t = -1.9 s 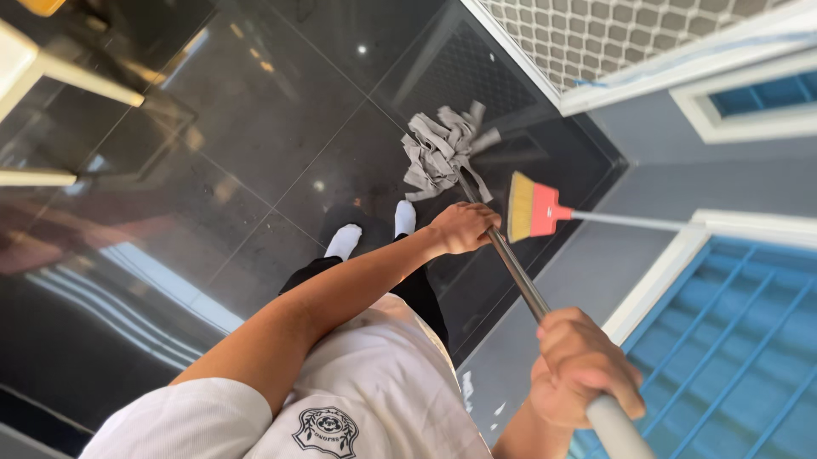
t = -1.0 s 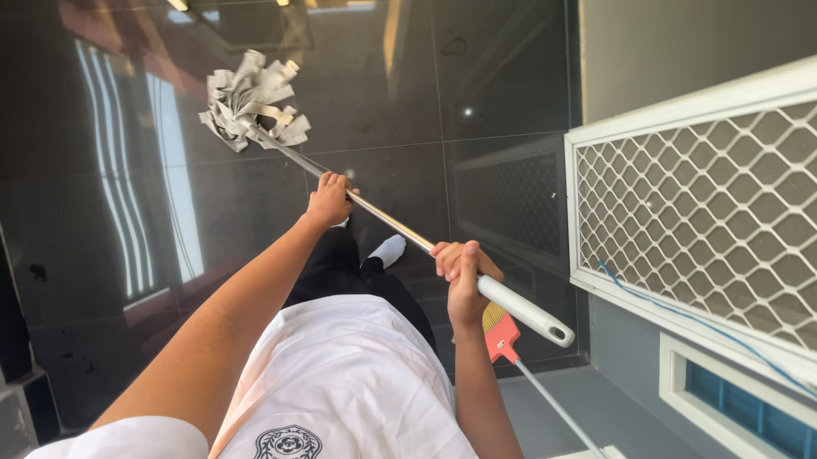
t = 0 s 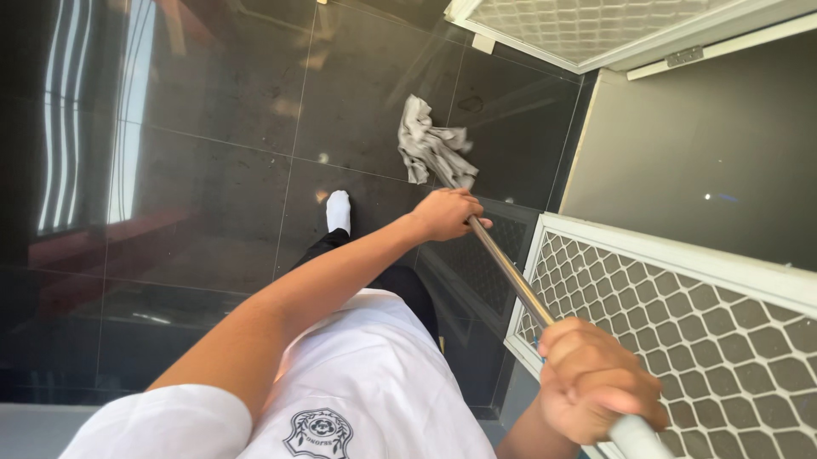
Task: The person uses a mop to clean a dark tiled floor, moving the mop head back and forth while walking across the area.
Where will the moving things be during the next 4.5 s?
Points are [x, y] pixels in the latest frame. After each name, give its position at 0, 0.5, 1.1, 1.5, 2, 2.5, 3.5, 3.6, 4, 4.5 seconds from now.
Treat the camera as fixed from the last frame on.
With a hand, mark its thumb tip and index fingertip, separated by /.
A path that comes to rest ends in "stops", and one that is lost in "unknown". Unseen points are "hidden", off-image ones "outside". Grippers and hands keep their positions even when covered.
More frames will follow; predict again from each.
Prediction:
gray strip mop with metal handle: [484, 237] [407, 146] [654, 155] [655, 122] [602, 67] [618, 33] [553, 8] [596, 7] [579, 55] [418, 249]
left hand: [488, 227]/[471, 221] [386, 133]/[375, 137] [618, 162]/[601, 162] [598, 131]/[579, 135] [560, 80]/[535, 92] [588, 78]/[561, 91] [503, 52]/[489, 24] [544, 43]/[530, 23] [539, 53]/[518, 68] [382, 234]/[379, 241]
right hand: [627, 404]/[586, 384] [572, 163]/[546, 200] [788, 200]/[754, 230] outside outside/[810, 138] outside/[807, 57] outside outside outside/[802, 76] [509, 179]/[527, 200]

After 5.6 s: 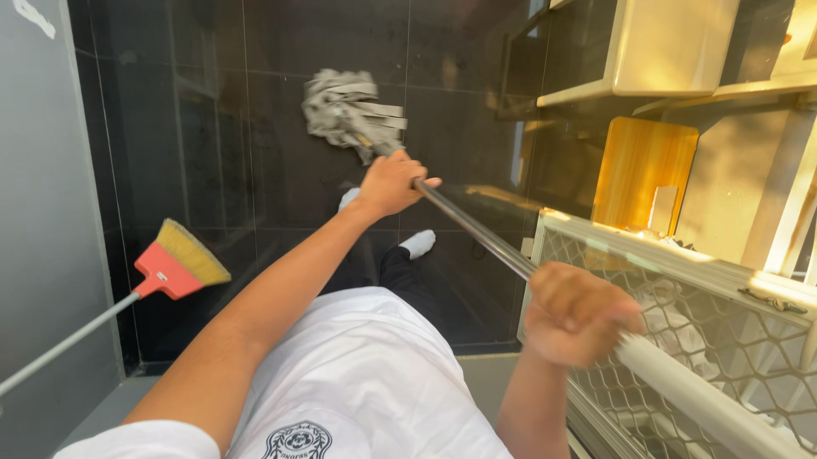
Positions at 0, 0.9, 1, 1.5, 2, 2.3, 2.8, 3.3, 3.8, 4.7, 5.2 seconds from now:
gray strip mop with metal handle: [437, 199] [510, 244] [507, 245] [408, 207] [472, 216] [510, 243] [422, 217] [470, 232] [622, 301] [434, 273] [510, 334]
left hand: [438, 185]/[411, 190] [508, 229]/[494, 224] [506, 232]/[488, 227] [406, 191]/[390, 192] [464, 208]/[465, 176] [506, 234]/[508, 223] [421, 211]/[408, 206] [451, 198]/[448, 190] [601, 276]/[580, 269] [417, 235]/[418, 231] [522, 296]/[506, 287]
right hand: [628, 311]/[578, 321] [586, 366]/[557, 360] [578, 379]/[553, 367] [587, 299]/[546, 315] [666, 343]/[602, 348] [545, 349]/[537, 361] [626, 320]/[597, 317] [645, 320]/[600, 329] [738, 448]/[695, 431] [606, 350]/[565, 369] outside

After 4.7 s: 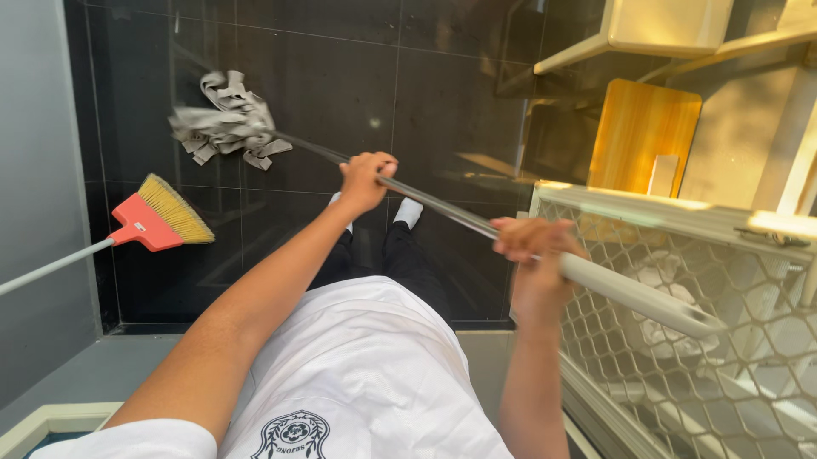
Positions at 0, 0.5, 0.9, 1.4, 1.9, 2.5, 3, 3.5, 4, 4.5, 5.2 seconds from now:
gray strip mop with metal handle: [401, 189] [476, 243] [399, 224] [340, 195] [426, 212] [414, 207] [480, 223] [619, 268] [509, 236] [483, 222] [454, 239]
left hand: [393, 170]/[395, 167] [500, 231]/[484, 225] [418, 211]/[390, 215] [364, 171]/[358, 163] [444, 203]/[433, 198] [414, 182]/[389, 196] [472, 210]/[452, 210] [612, 247]/[580, 249] [500, 221]/[479, 221] [475, 199]/[466, 204] [456, 224]/[430, 227]
right hand: [571, 230]/[528, 261] [486, 349]/[486, 344] [609, 367]/[550, 357] [506, 287]/[463, 305] [539, 338]/[522, 351] [522, 245]/[508, 275] [565, 234]/[547, 260] [777, 385]/[715, 374] [688, 307]/[642, 323] [666, 314]/[610, 332] [591, 304]/[552, 320]

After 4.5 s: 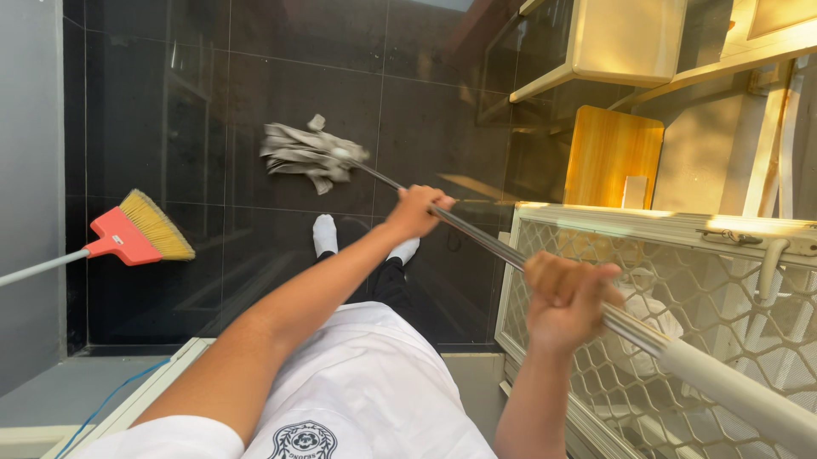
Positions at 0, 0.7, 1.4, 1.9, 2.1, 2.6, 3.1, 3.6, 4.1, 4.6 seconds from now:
gray strip mop with metal handle: [449, 218] [421, 232] [434, 243] [586, 297] [566, 299] [421, 279] [301, 258] [458, 262] [454, 287] [452, 285]
left hand: [447, 206]/[439, 211] [427, 226]/[403, 231] [423, 231]/[411, 234] [575, 271]/[568, 267] [565, 274]/[543, 277] [430, 242]/[416, 260] [307, 220]/[301, 239] [474, 232]/[459, 241] [468, 260]/[444, 264] [440, 259]/[424, 259]
right hand: [608, 276]/[564, 304] [537, 266]/[508, 292] [545, 260]/[519, 290] [756, 396]/[698, 399] [652, 394]/[625, 395] [538, 384]/[520, 381] [364, 298]/[373, 324] [521, 348]/[506, 356] [554, 412]/[521, 402] [567, 331]/[544, 357]

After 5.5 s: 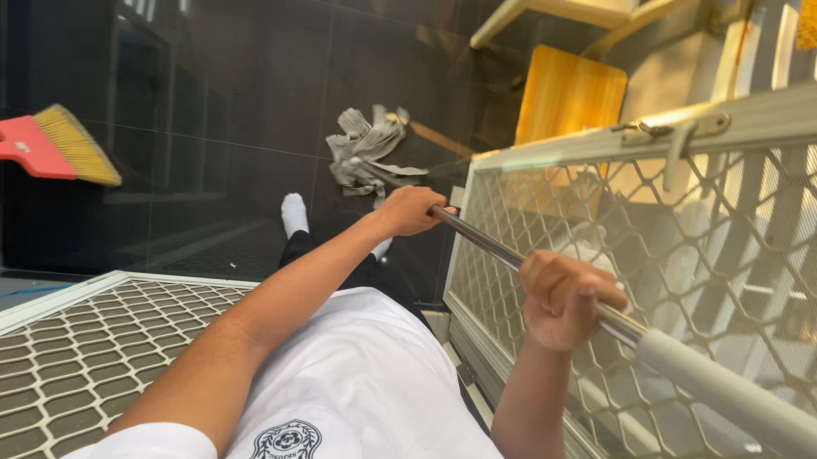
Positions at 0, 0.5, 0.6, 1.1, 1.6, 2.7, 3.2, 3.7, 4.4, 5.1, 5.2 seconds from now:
gray strip mop with metal handle: [451, 221] [362, 208] [352, 208] [377, 209] [388, 204] [338, 194] [417, 203] [318, 175] [238, 132] [345, 177] [344, 180]
left hand: [450, 212]/[427, 215] [370, 194]/[347, 203] [359, 194]/[338, 203] [386, 192]/[375, 199] [412, 190]/[389, 196] [341, 193]/[324, 167] [431, 210]/[423, 201] [349, 184]/[334, 180] [275, 142]/[267, 135] [389, 171]/[372, 177] [384, 170]/[364, 179]
right hand: [581, 282]/[551, 309] [441, 259]/[427, 284] [439, 247]/[427, 279] [477, 257]/[456, 290] [422, 273]/[425, 295] [425, 206]/[405, 236] [489, 261]/[455, 274] [341, 227]/[355, 255] [279, 132]/[290, 180] [336, 219]/[368, 257] [331, 226]/[364, 260]

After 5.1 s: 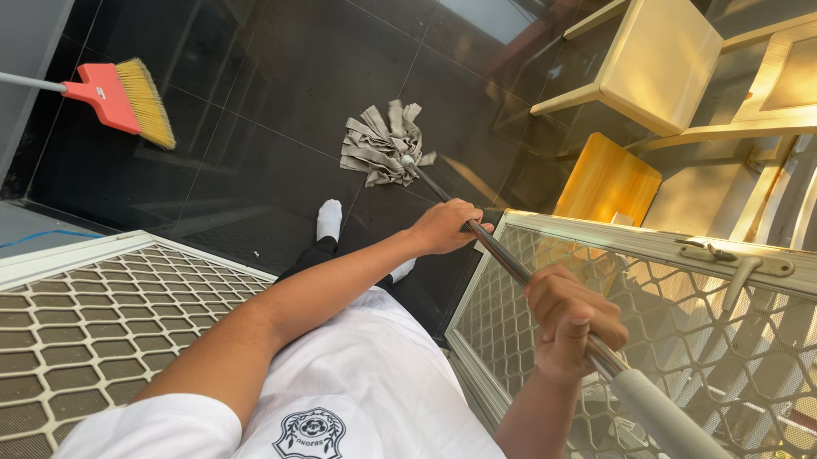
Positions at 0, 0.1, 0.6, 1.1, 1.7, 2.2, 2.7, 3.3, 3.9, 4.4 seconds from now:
gray strip mop with metal handle: [484, 237] [480, 239] [414, 218] [375, 175] [359, 182] [463, 222] [488, 249] [441, 218] [535, 251] [380, 137]
left hand: [490, 229]/[469, 228] [484, 226]/[459, 228] [417, 193]/[396, 205] [384, 159]/[365, 170] [365, 170]/[348, 174] [455, 211]/[444, 185] [472, 231]/[457, 226] [417, 207]/[410, 189] [516, 246]/[503, 238] [381, 153]/[375, 143]
right hand: [587, 316]/[550, 334] [576, 319]/[541, 334] [487, 293]/[462, 306] [447, 216]/[428, 247] [443, 221]/[420, 249] [606, 287]/[551, 306] [612, 332]/[562, 341] [560, 261]/[525, 282] [679, 339]/[610, 340] [492, 172]/[461, 202]

